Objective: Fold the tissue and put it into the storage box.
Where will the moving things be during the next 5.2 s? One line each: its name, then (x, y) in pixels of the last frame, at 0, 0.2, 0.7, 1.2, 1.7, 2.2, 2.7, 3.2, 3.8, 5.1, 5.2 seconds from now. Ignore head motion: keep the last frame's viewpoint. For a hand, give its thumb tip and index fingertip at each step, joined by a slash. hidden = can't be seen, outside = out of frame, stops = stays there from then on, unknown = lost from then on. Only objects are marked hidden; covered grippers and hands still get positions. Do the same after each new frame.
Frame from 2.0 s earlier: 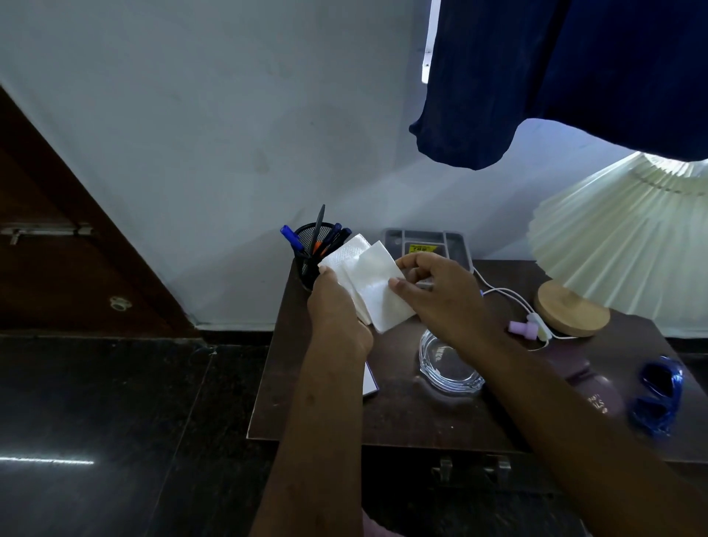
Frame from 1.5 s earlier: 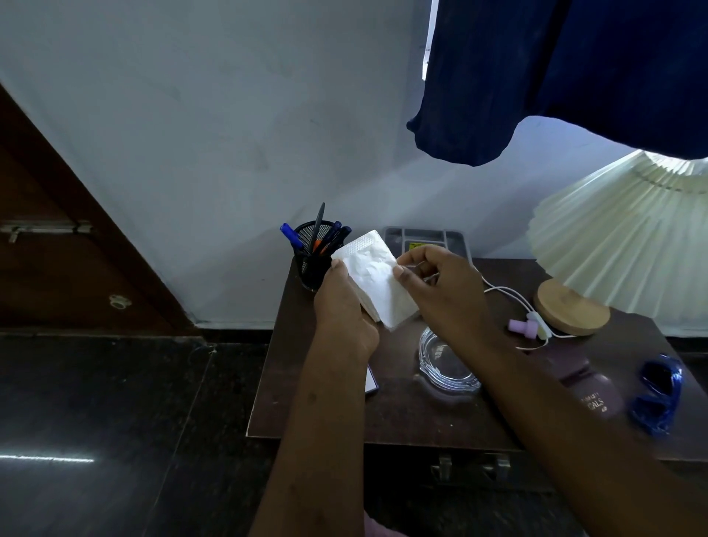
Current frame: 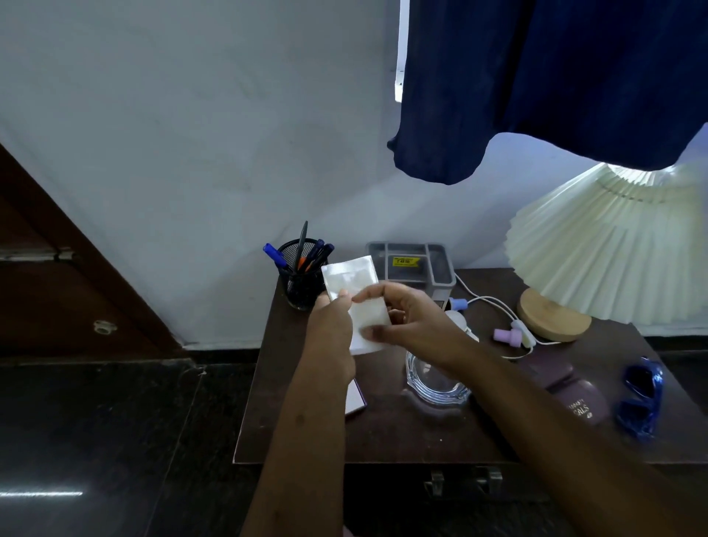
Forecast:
folded white tissue: (358, 301) (363, 307) (379, 268) (414, 239) (409, 247) (405, 252) (406, 251) (411, 252) (410, 262) stops
left hand: (346, 292)/(348, 286) (349, 311)/(346, 299) (372, 288)/(362, 274) (394, 248)/(395, 242) (394, 260)/(391, 248) (387, 257)/(388, 244) (384, 257)/(380, 246) (385, 260)/(386, 249) (391, 253)/(387, 250) (380, 273)/(369, 271) (376, 273)/(372, 272)
right hand: (363, 335)/(352, 301) (371, 336)/(354, 297) (406, 292)/(382, 284) (434, 273)/(411, 253) (415, 278)/(406, 263) (415, 280)/(410, 271) (408, 291)/(408, 278) (400, 281)/(413, 285) (430, 270)/(413, 248) (451, 253)/(450, 256) (456, 248)/(445, 256)

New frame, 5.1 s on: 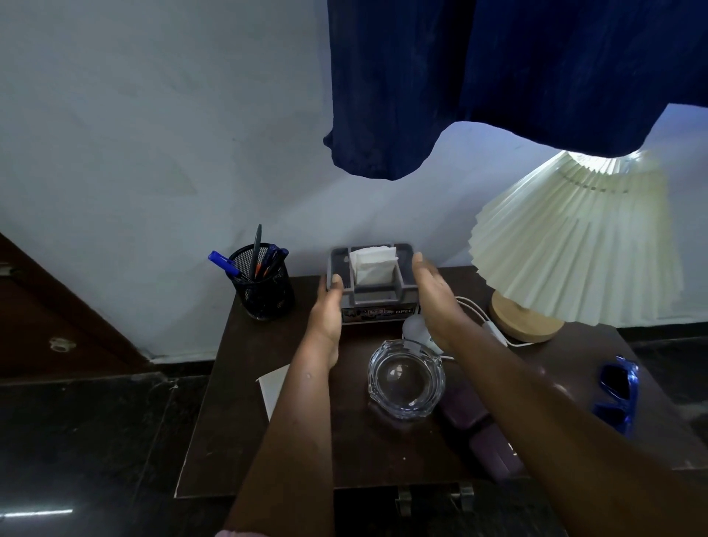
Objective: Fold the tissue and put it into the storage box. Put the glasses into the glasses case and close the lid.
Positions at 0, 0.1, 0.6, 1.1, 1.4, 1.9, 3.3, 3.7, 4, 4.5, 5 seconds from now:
purple glasses case: (483, 430) (483, 430) (483, 430) (483, 430) (483, 430) (519, 434) (440, 335) (437, 333) (439, 344) (469, 380) (475, 375)
left hand: (341, 277)/(333, 275) (338, 277)/(337, 276) (321, 273)/(326, 275) (255, 365)/(264, 363) (380, 425)/(405, 423) (481, 461)/(485, 457) (418, 350)/(419, 343) (413, 356)/(400, 332) (421, 347)/(417, 341) (438, 357)/(437, 349) (428, 348)/(434, 360)
right hand: (414, 253)/(417, 255) (420, 248)/(412, 256) (435, 247)/(432, 254) (376, 390)/(385, 398) (414, 447)/(420, 391) (484, 410)/(474, 339) (462, 417)/(411, 397) (482, 338)/(486, 294) (474, 346)/(462, 283) (488, 341)/(468, 316) (616, 411)/(628, 383)

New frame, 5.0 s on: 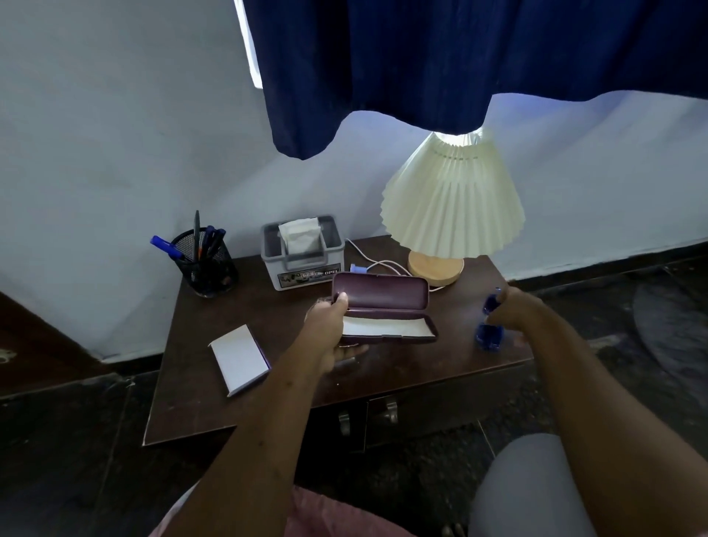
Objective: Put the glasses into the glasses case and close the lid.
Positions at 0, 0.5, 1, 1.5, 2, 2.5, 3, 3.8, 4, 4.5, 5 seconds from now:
purple glasses case: (383, 309) (359, 303) (378, 293) (364, 284) (363, 285) (363, 285) (328, 280) (326, 282) (336, 287) (339, 288) (375, 309)
blue sunglasses: (490, 321) (441, 305) (367, 315) (359, 308) (357, 306) (356, 307) (328, 298) hidden hidden hidden hidden
left hand: (347, 294)/(354, 304) (324, 288)/(330, 298) (343, 284)/(357, 296) (332, 278)/(349, 289) (327, 276)/(338, 290) (325, 273)/(338, 285) (286, 270)/(295, 273) (305, 277)/(299, 272) (320, 283)/(313, 273) (323, 286)/(317, 269) (369, 311)/(360, 294)
right hand: (490, 325)/(501, 306) (449, 314)/(427, 278) (384, 309)/(368, 301) (376, 298)/(358, 289) (373, 305)/(359, 292) (371, 302)/(354, 293) (392, 273)/(394, 285) (351, 277)/(353, 267) (355, 266)/(360, 268) (359, 278)/(367, 275) (402, 337)/(385, 296)

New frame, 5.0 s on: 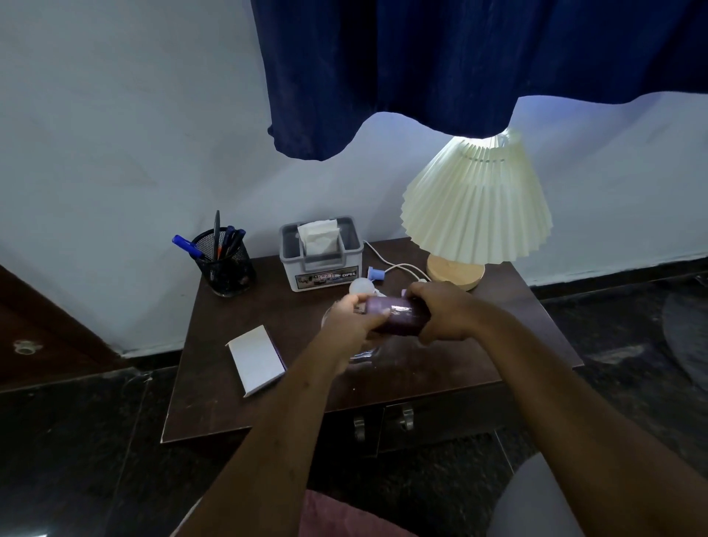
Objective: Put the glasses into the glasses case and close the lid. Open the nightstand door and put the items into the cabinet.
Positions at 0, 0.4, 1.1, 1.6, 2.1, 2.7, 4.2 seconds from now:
purple glasses case: (396, 314) (461, 326) (495, 328) stops
clear glass ashtray: (356, 339) (356, 339) (356, 339) (346, 327) (325, 329) stops
dark brown nightstand door: (332, 441) (332, 441) (332, 441) (332, 441) (332, 441) (281, 462) (286, 498)
dark brown nightstand door: (456, 415) (456, 415) (456, 415) (456, 415) (456, 415) (480, 430) (517, 481)
left hand: (388, 316)/(378, 298) (441, 367)/(435, 324) (420, 337)/(414, 327) (362, 347)/(346, 329) (343, 345)/(328, 328) (373, 437)/(365, 427) (377, 462)/(328, 480)
right hand: (421, 343)/(404, 301) (494, 353)/(463, 307) (442, 308)/(438, 287) (378, 315)/(375, 299) (383, 332)/(377, 329) (405, 440)/(408, 436) (435, 482)/(440, 502)

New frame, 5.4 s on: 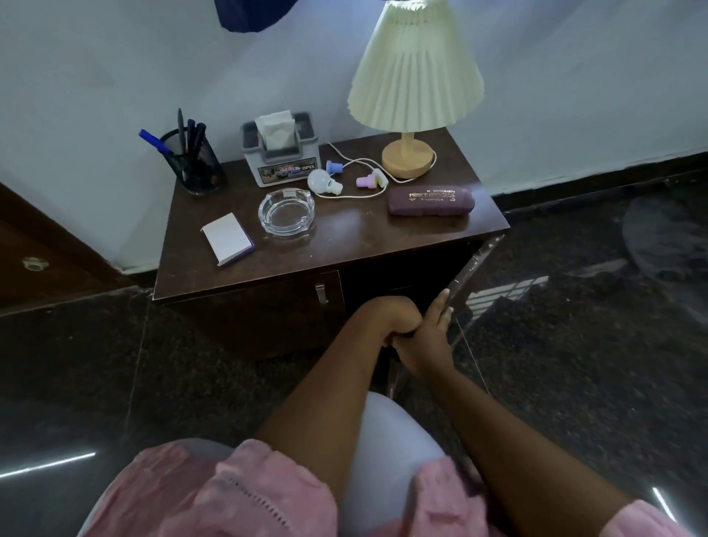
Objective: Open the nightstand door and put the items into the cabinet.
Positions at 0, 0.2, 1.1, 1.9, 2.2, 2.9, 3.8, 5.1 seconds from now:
dark brown nightstand door: (263, 317) (263, 317) (263, 317) (253, 319) (257, 336) (210, 356) (172, 385) (163, 409)
dark brown nightstand door: (451, 304) (489, 293) (546, 330) (479, 312) stops
left hand: (416, 325)/(415, 333) (469, 326)/(443, 343) (512, 336)/(526, 300) (287, 281)/(283, 295) (303, 304)/(291, 323) (226, 361)/(199, 355) (163, 380)/(140, 378) (262, 238)/(266, 249)
right hand: (389, 330)/(445, 290) (418, 354)/(461, 300) (517, 323)/(532, 274) (337, 294)/(341, 281) (338, 325)/(327, 333) (256, 390)/(246, 402) (195, 390)/(167, 368) (295, 223)/(306, 228)

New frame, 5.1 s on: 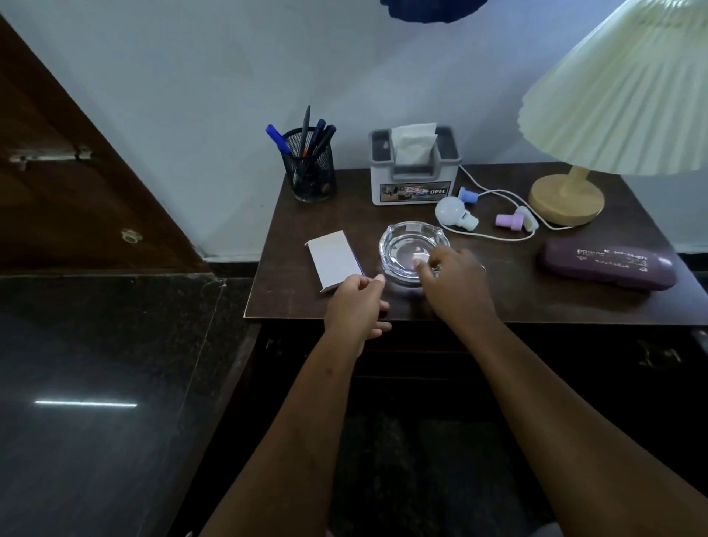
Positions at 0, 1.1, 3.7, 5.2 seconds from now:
clear glass ashtray: (414, 251) (429, 389) (306, 369) (306, 369)
small flat white box: (334, 260) (334, 260) (334, 260) (364, 361)
left hand: (378, 271)/(381, 285) (404, 366)/(406, 371) (308, 330)/(311, 306) (344, 376)/(340, 371)
right hand: (420, 259)/(428, 267) (458, 396)/(448, 386) (375, 312)/(365, 278) (378, 380)/(377, 362)

